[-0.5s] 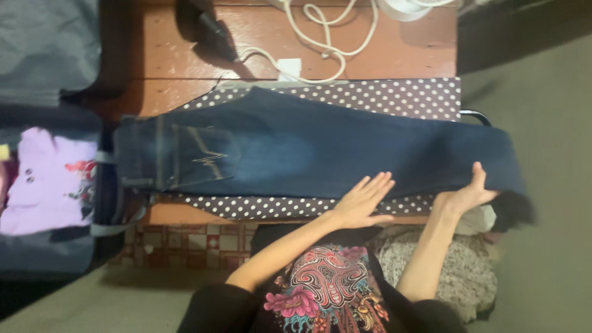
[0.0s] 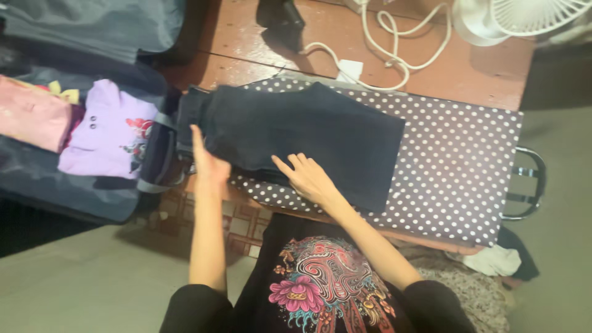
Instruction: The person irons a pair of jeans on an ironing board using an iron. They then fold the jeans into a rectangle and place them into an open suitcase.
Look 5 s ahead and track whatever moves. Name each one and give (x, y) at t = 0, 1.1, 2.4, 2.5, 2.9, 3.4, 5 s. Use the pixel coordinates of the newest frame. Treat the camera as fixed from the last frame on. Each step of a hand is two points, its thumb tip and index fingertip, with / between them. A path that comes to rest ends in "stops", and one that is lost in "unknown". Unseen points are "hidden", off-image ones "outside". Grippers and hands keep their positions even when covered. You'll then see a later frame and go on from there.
dark blue jeans: (296, 139) (303, 136) (306, 133) (303, 127) (298, 133) (302, 130) outside
gray fabric suitcase divider flap: (88, 22) (88, 22) (88, 22) (88, 22) (88, 22) (88, 22) (95, 39)
left hand: (199, 129)/(223, 123) (313, 138)/(309, 112) (311, 160)/(305, 155) (293, 164)/(304, 162) (292, 170)/(297, 171) (279, 165)/(268, 174) outside
right hand: (299, 178)/(278, 158) (344, 135)/(347, 112) (269, 167)/(293, 131) (245, 160)/(257, 127) (321, 138)/(329, 110) (337, 139)/(352, 126) (167, 107)/(159, 102)

